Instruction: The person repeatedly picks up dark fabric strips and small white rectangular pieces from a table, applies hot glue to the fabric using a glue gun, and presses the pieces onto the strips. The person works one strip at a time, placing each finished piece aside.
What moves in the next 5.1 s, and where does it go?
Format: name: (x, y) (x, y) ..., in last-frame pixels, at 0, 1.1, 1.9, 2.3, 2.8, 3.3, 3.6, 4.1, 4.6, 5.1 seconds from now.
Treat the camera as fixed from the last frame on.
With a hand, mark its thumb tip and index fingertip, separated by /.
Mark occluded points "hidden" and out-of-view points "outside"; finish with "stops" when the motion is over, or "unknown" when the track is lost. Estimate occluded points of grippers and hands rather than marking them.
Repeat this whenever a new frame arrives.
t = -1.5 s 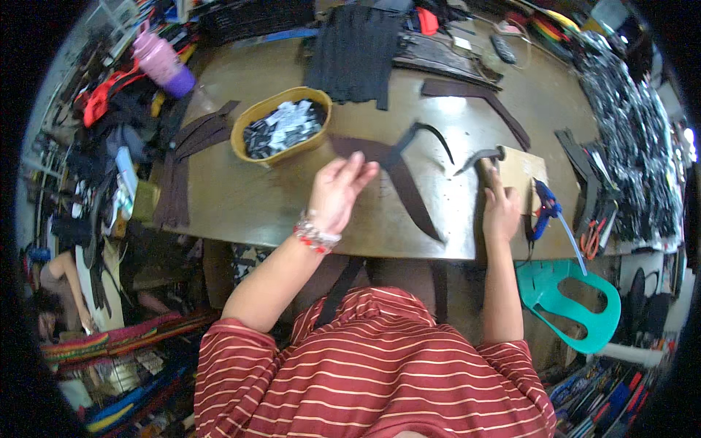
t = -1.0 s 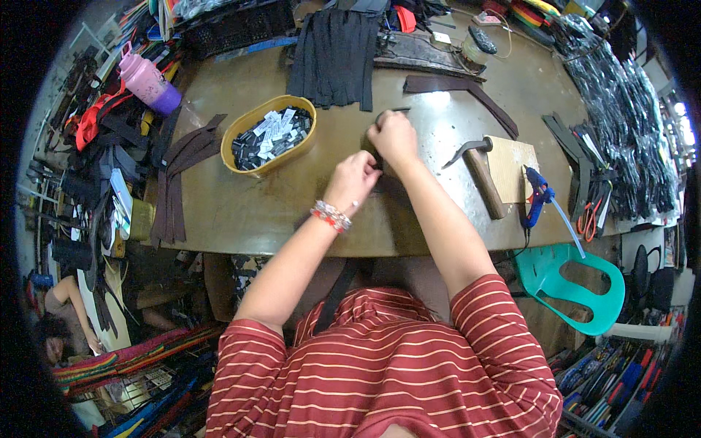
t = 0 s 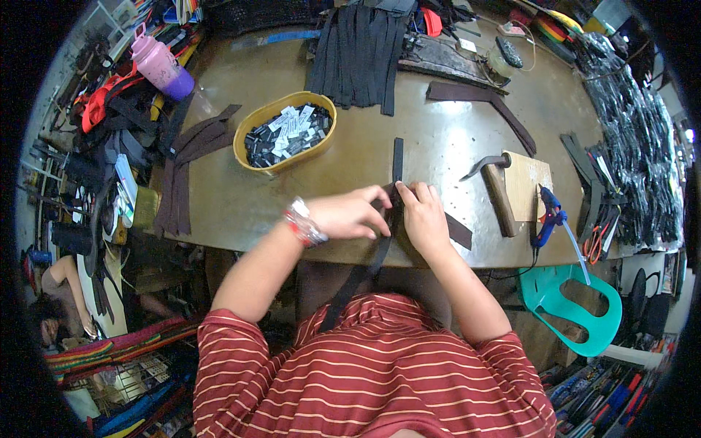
blue hot glue gun: (551, 209) (551, 209) (551, 209) (551, 209) (462, 179) (439, 185) (448, 180) (548, 206) stops
small white label: hidden (393, 203) (414, 228) (383, 189) (377, 175) (377, 178) (373, 179) (421, 236) (401, 189) (399, 190)
left hand: (376, 238)/(381, 231) (385, 200)/(391, 196) (397, 228)/(400, 219) (368, 188)/(371, 185) (365, 178)/(369, 177) (366, 179)/(370, 178) (360, 181)/(364, 179) (412, 230)/(412, 230) (380, 192)/(385, 185) (382, 207)/(394, 190)
right hand: (410, 204)/(402, 184) (393, 205)/(396, 186) (422, 237)/(423, 226) (540, 219)/(557, 220) (455, 197)/(464, 182) (430, 200)/(447, 187) (461, 198)/(467, 186) (462, 238)/(469, 227) (402, 187)/(410, 190) (413, 212)/(404, 195)

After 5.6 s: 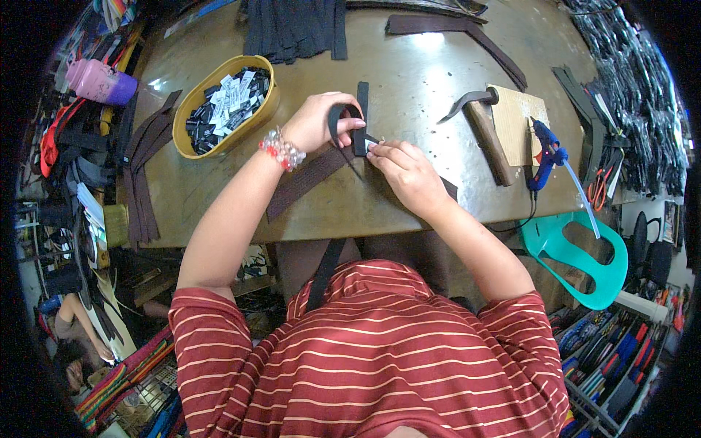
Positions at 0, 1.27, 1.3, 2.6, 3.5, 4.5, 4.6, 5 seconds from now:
wooden-handled hammer: (485, 134) (457, 160) (437, 187) (470, 108) stops
black fabric strap: (355, 123) (389, 121) (389, 121) hidden hidden hidden hidden hidden
small white label: (370, 143) (395, 172) (395, 172) hidden hidden hidden hidden hidden
black fabric strap: hidden hidden hidden hidden (330, 54) (342, 91) (342, 93) (344, 102)
left hand: (360, 125)/(356, 123) (402, 236)/(403, 183) (402, 236)/(402, 183) (157, 106)/(164, 92) (326, 51)/(331, 52) (383, 114)/(388, 118) (386, 120)/(391, 123) (389, 131)/(396, 137)
right hand: (383, 172)/(373, 155) (446, 179)/(448, 138) (431, 198)/(425, 158) (488, 121)/(490, 129) (437, 186)/(432, 167) (347, 263)/(361, 255) (349, 246)/(344, 240) outside

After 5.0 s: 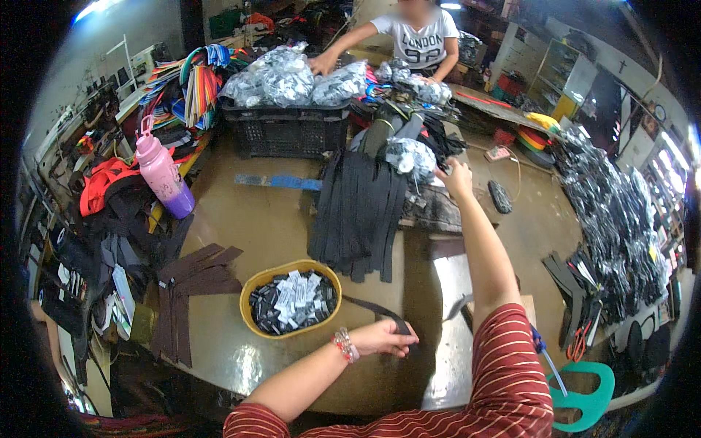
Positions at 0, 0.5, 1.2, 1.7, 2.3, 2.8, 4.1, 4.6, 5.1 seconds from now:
blue hot glue gun: (537, 341) (537, 341) (537, 341) (537, 341) (537, 341) (537, 341) (434, 354) (428, 337) (531, 326)
black fabric strap: (380, 310) (385, 313) (376, 311) (380, 308) (394, 354) (391, 331) (393, 341) stops
clear plastic bag of labels: (410, 159) (483, 152) hidden hidden hidden hidden hidden hidden hidden
left hand: (412, 339)/(416, 341) (417, 343)/(418, 347) (413, 330)/(415, 328) (402, 315)/(404, 315) (402, 277)/(399, 272) (393, 362)/(393, 326) (396, 367)/(397, 317) (396, 368)/(392, 312) (390, 369)/(384, 310)
right hand: (435, 172)/(447, 162) (505, 181)/(507, 180) (393, 320)/(399, 316) (438, 358)/(447, 360) (398, 427)/(391, 420) (384, 411)/(388, 407) (427, 366)/(436, 350) (417, 347)/(435, 333) (515, 336)/(536, 336)

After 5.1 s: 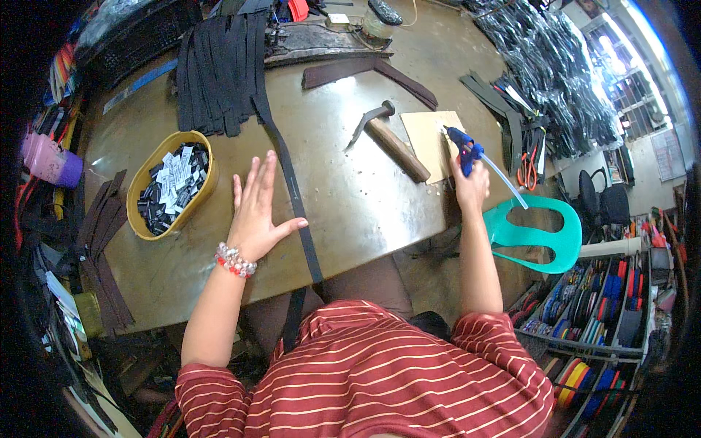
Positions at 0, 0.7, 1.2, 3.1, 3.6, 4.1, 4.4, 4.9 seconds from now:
blue hot glue gun: (466, 148) (471, 147) (471, 147) (467, 117) (355, 170) (339, 176) (323, 181) (467, 149)
brown V-shaped fabric strip: hidden (387, 64) (389, 61) (294, 193) stops
left hand: (308, 225)/(271, 155) (302, 210)/(274, 150) (305, 203)/(277, 148) (328, 223)/(293, 177) (342, 194)/(349, 166) (289, 204)/(288, 194) (288, 206)/(288, 195) (392, 426)/(423, 412)
right hand: (450, 162)/(476, 161) (374, 71)/(386, 67) (384, 64)/(391, 59) (459, 124)/(468, 126) (338, 177)/(354, 161) (337, 193)/(348, 176) (336, 188)/(345, 165) (459, 174)/(479, 164)

